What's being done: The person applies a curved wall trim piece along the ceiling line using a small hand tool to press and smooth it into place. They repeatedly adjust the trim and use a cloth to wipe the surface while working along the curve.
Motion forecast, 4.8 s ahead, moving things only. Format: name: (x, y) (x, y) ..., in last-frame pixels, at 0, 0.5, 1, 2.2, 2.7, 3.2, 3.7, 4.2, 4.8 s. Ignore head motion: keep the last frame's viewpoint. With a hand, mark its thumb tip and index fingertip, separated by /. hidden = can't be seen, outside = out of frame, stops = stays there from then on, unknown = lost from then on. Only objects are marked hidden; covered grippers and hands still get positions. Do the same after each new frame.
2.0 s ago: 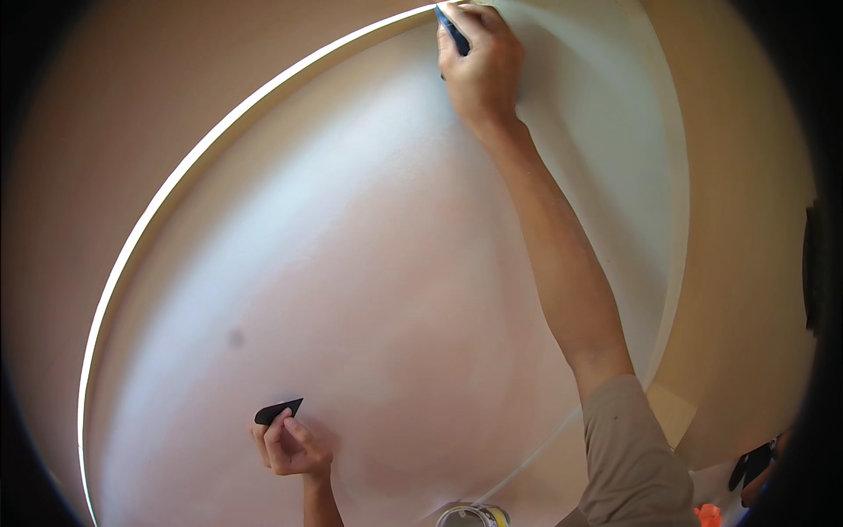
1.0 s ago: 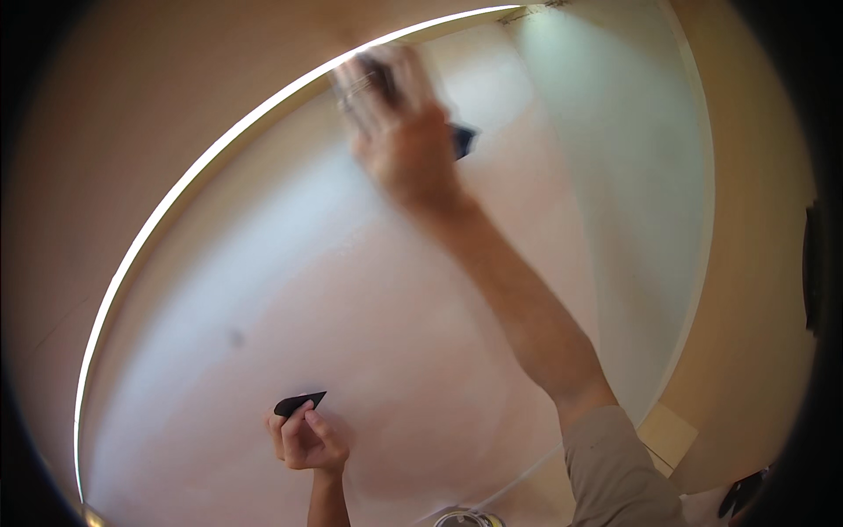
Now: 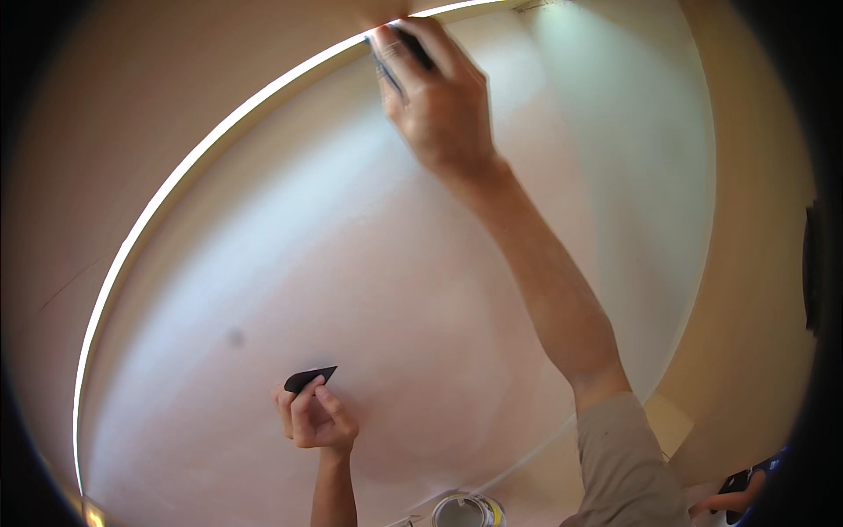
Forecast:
small blue plastic scraper: (310, 378) (312, 376) (317, 371) (312, 365) (357, 394) outside outside outside hidden
black cloth: (408, 55) (379, 85) (409, 71) (556, 177) (402, 470) outside outside outside hidden
left hand: (318, 388)/(318, 379) (317, 385)/(319, 376) (321, 381)/(322, 374) (316, 376)/(319, 366) (366, 430)/(376, 401) outside outside outside outside
right hand: (383, 58)/(376, 27) (374, 73)/(366, 36) (386, 55)/(379, 17) (549, 137)/(547, 122) (388, 464)/(357, 424) outside outside outside outside

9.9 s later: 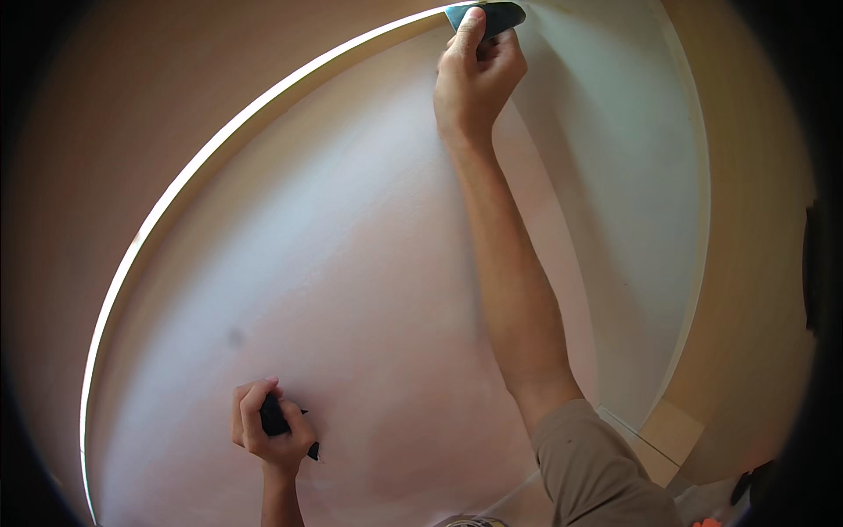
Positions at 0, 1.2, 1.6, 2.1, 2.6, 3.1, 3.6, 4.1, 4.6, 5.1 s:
small blue plastic scraper: (485, 17) (480, 20) (483, 26) (488, 23) (483, 23) (476, 26) (475, 26) (484, 45) stops
left hand: (272, 402)/(270, 380) (277, 402)/(273, 379) (279, 404)/(275, 383) (281, 405)/(278, 384) (277, 404)/(276, 384) (281, 405)/(277, 382) (278, 404)/(275, 382) (287, 408)/(284, 386) stops
right hand: (470, 10)/(454, 13) (474, 12)/(450, 24) (472, 19)/(453, 37) (480, 16)/(457, 38) (472, 12)/(450, 32) (467, 18)/(445, 37) (465, 19)/(442, 37) (473, 35)/(454, 60) stops

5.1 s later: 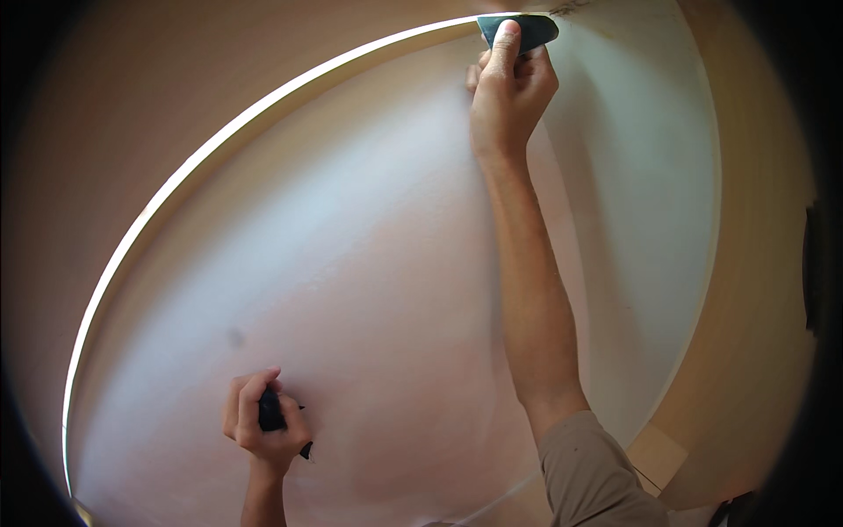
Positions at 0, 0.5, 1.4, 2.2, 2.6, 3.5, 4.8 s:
small blue plastic scraper: (518, 30) (530, 37) (538, 31) (533, 33) (537, 31) (546, 28) (549, 22)
right hand: (510, 22)/(487, 44) (519, 26)/(497, 38) (527, 12)/(509, 27) (515, 5)/(512, 32) (510, 8)/(510, 36) (512, 12)/(507, 21) (520, 2)/(501, 19)

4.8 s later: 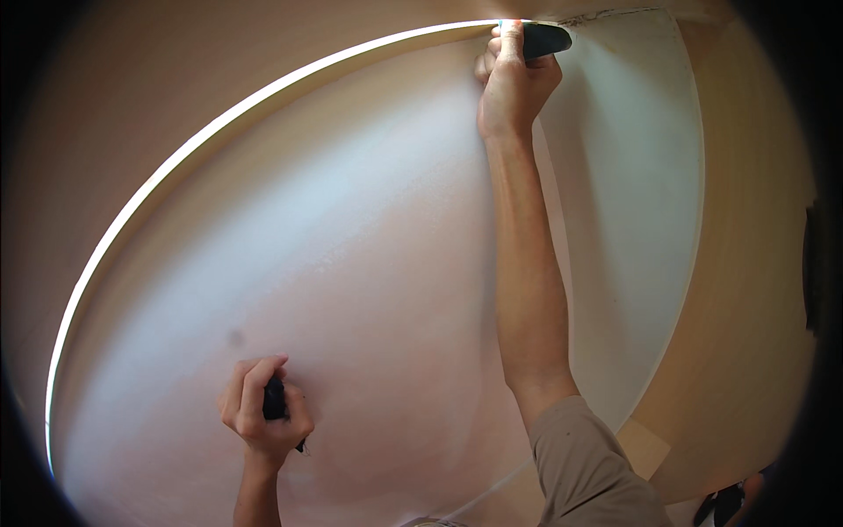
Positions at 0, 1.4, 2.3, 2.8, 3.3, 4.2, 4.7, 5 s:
small blue plastic scraper: (535, 40) (538, 43) (524, 37) (515, 33) (519, 25) (517, 23) (526, 19) (522, 33)
right hand: (511, 20)/(493, 35) (519, 21)/(498, 39) (500, 15)/(476, 37) (492, 14)/(467, 39) (497, 6)/(475, 32) (491, 4)/(470, 35) outside/(478, 29) (500, 13)/(473, 40)

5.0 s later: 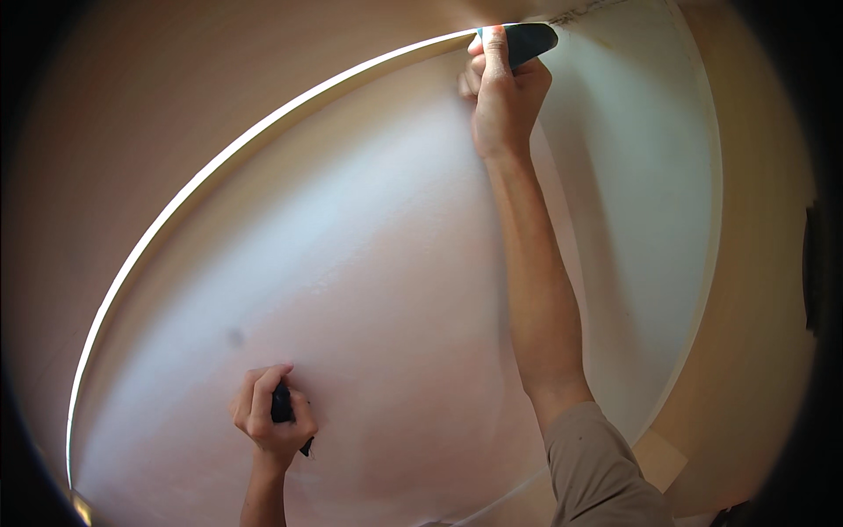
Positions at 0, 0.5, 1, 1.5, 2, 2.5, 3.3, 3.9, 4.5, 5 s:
small blue plastic scraper: (519, 43) (511, 56) (505, 61) (504, 63) (498, 66) (490, 76) (487, 82) (485, 89) (479, 94) (495, 127)
right hand: (496, 24)/(471, 55) (490, 36)/(465, 71) (484, 41)/(459, 78) (482, 44)/(458, 81) (476, 49)/(453, 84) (466, 58)/(445, 93) (465, 65)/(444, 101) (463, 70)/(441, 106) (456, 78)/(433, 116) (460, 116)/(455, 115)

